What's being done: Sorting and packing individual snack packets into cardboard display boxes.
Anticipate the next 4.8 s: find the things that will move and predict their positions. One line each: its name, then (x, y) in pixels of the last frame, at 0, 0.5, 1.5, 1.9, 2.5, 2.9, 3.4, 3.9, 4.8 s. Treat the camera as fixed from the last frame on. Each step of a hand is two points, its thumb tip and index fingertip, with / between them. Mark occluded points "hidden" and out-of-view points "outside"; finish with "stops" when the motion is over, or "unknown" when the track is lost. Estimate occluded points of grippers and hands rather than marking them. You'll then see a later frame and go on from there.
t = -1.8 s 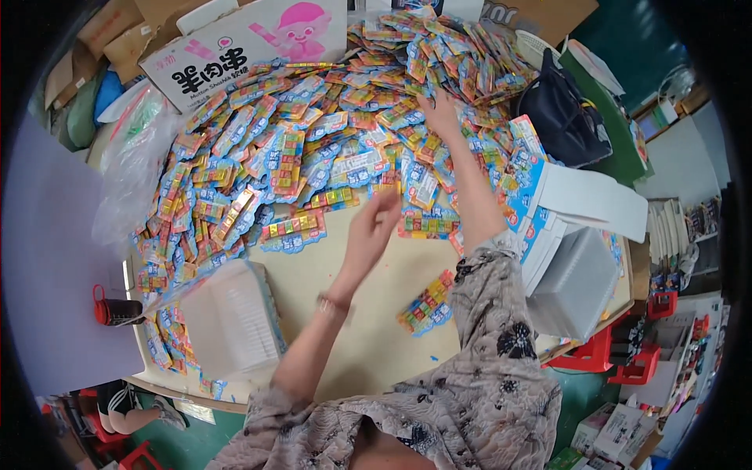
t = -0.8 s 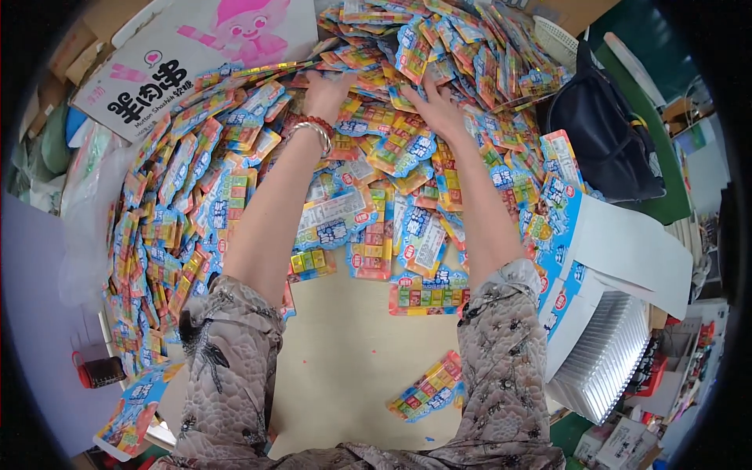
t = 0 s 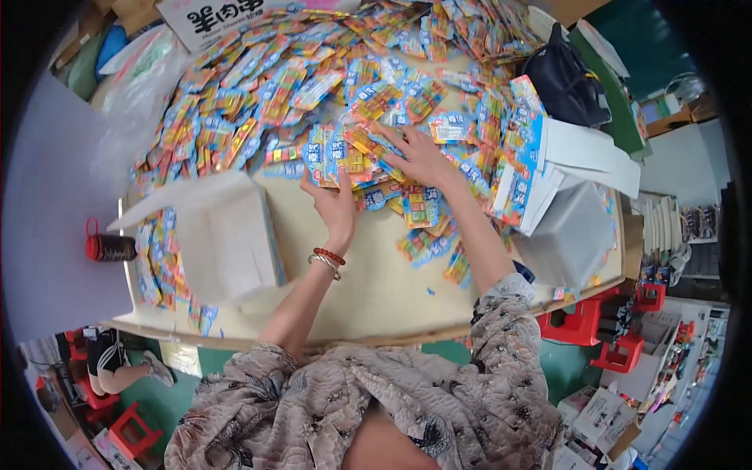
stack of snack packets: hidden hidden hidden (363, 246) (362, 276) (362, 300) (347, 319) (338, 292) (346, 272)
bunch of loose snack packets: (370, 153) (362, 184) (362, 205) (361, 225) (358, 230) hidden hidden hidden hidden
left hand: (347, 169)/(315, 168) (350, 217)/(313, 193) (350, 232)/(312, 193) (336, 268)/(309, 229) (333, 261)/(318, 243) (338, 312)/(333, 293) (327, 327)/(326, 302) (322, 313)/(321, 282) (332, 303)/(321, 266)
right hand: (387, 158)/(382, 127) (385, 205)/(400, 162) (386, 229)/(394, 197) (412, 240)/(419, 226) (375, 292)/(392, 253) (390, 294)/(393, 287) (368, 287)/(349, 259) (366, 302)/(355, 293) (378, 270)/(373, 263)

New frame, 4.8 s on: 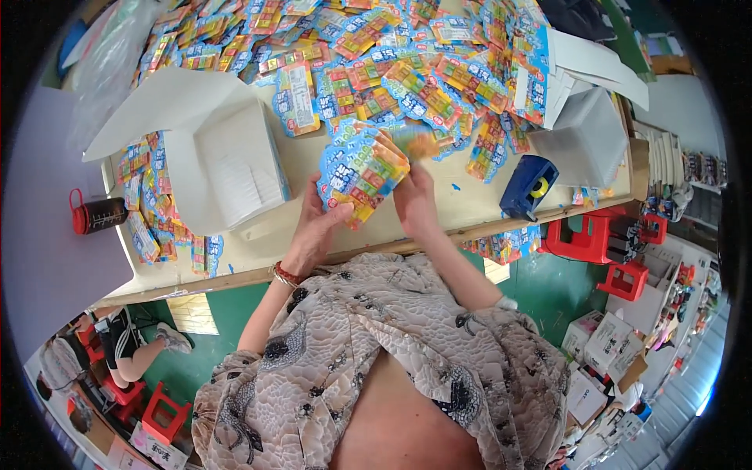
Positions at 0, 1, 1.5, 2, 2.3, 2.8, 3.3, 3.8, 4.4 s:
stack of snack packets: (362, 170) (374, 207) (364, 213) (362, 227) (369, 212) (358, 195) (371, 193) (370, 200) (372, 202)
colorful snack packet: (370, 151) (370, 151) (370, 151) (404, 134) (374, 192) hidden hidden hidden hidden
colorful snack packet: hidden (335, 107) (335, 107) (335, 107) (335, 107) (328, 141) hidden hidden hidden
colorful snack packet: hidden hidden (384, 75) (384, 75) (384, 75) (384, 75) (383, 76) (378, 129) hidden
colorful snack packet: hidden hidden hidden hidden (432, 150) (432, 150) (432, 150) (432, 150) (401, 153)
left hand: (351, 206)/(331, 172) (358, 228)/(344, 200) (348, 235)/(338, 197) (337, 246)/(340, 214) (350, 228)/(343, 183) (349, 226)/(332, 186) (359, 221)/(350, 177) (356, 222)/(351, 179) (357, 234)/(350, 175)
right hand: (396, 167)/(390, 160) (423, 162)/(423, 156) (405, 145)/(397, 121) (415, 139)/(411, 138) (376, 181)/(356, 190) (358, 136)/(338, 103) (400, 97)/(394, 75) (411, 117)/(402, 109) (421, 155)/(430, 146)

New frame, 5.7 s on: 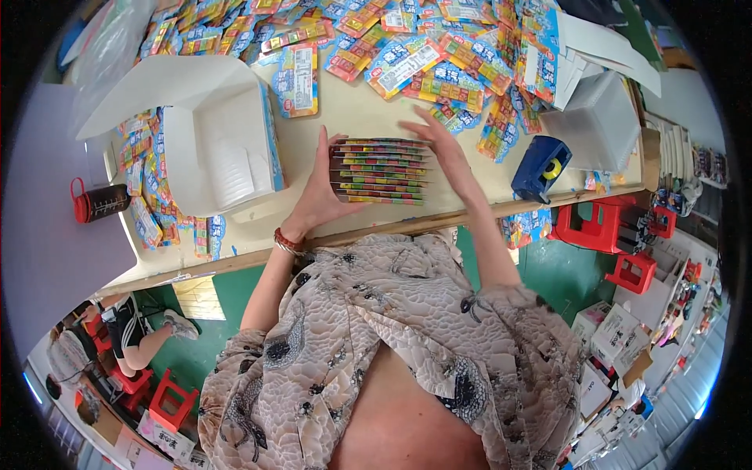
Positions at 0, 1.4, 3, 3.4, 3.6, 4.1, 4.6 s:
stack of snack packets: (378, 170) (371, 155) (373, 158) (372, 158) (370, 158) (368, 161) (336, 180)
left hand: (371, 205)/(323, 128) (361, 192)/(341, 131) (362, 195)/(343, 140) (362, 195)/(335, 135) (365, 194)/(315, 125) (364, 192)/(333, 128) (306, 212)/(273, 136)
right hand: (427, 138)/(409, 113) (411, 140)/(410, 114) (413, 146)/(408, 125) (415, 143)/(411, 123) (415, 144)/(412, 123) (408, 196)/(397, 122) (387, 201)/(370, 123)

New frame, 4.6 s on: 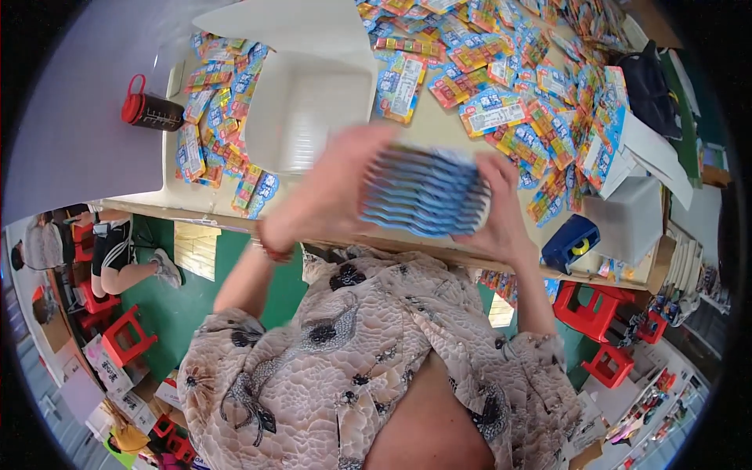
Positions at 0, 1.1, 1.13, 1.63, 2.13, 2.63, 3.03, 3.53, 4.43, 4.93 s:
white cardboard display box: (308, 108) (308, 108) (308, 108) (308, 108) (308, 108) (308, 108) (334, 107) (297, 71) (273, 30) (267, 46)
stack of snack packets: (423, 190) (328, 131) (327, 130) (333, 134) (335, 131) (341, 137) (344, 149) (318, 100) (302, 46) (282, 65)
bunch of loose snack packets: hidden hidden hidden hidden hidden hidden hidden (431, 7) (431, 7) outside
left hand: (381, 209)/(392, 127) (313, 154)/(295, 103) (318, 153)/(298, 106) (304, 170)/(323, 92) (303, 163)/(323, 94) (308, 176)/(331, 94) (311, 182)/(327, 112) (301, 132)/(280, 75) (318, 64)/(290, 1) outside
right hand: (450, 227)/(472, 155) (367, 173)/(349, 94) (368, 173)/(351, 94) (348, 169)/(338, 156) (359, 167)/(356, 166) (368, 171)/(366, 174) (369, 139)/(393, 100) (348, 71)/(344, 39) (456, 13)/(469, 19) outside

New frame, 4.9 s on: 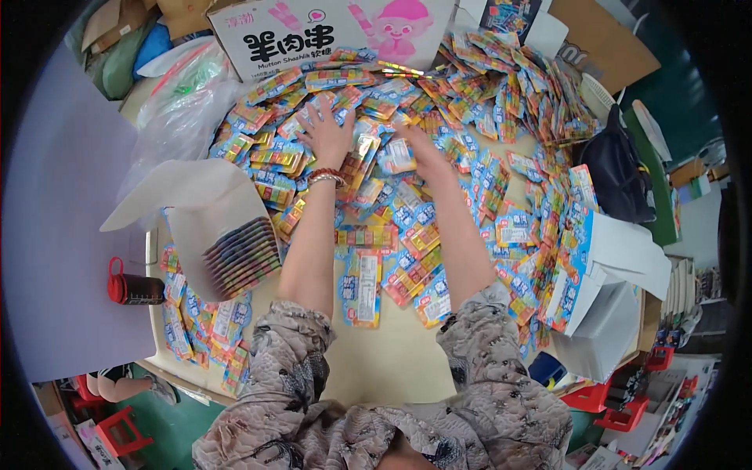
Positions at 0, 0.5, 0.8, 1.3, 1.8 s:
bunch of loose snack packets: (370, 147) (383, 146) (409, 229) (398, 315) (391, 305)
left hand: (353, 111)/(318, 95) (386, 137)/(373, 113) (426, 257)/(430, 222) (353, 327)/(343, 297) (356, 355)/(353, 326)
right hand: (395, 122)/(412, 122) (400, 134)/(413, 129) (446, 247)/(456, 232) (464, 324)/(491, 301) (424, 318)/(410, 281)

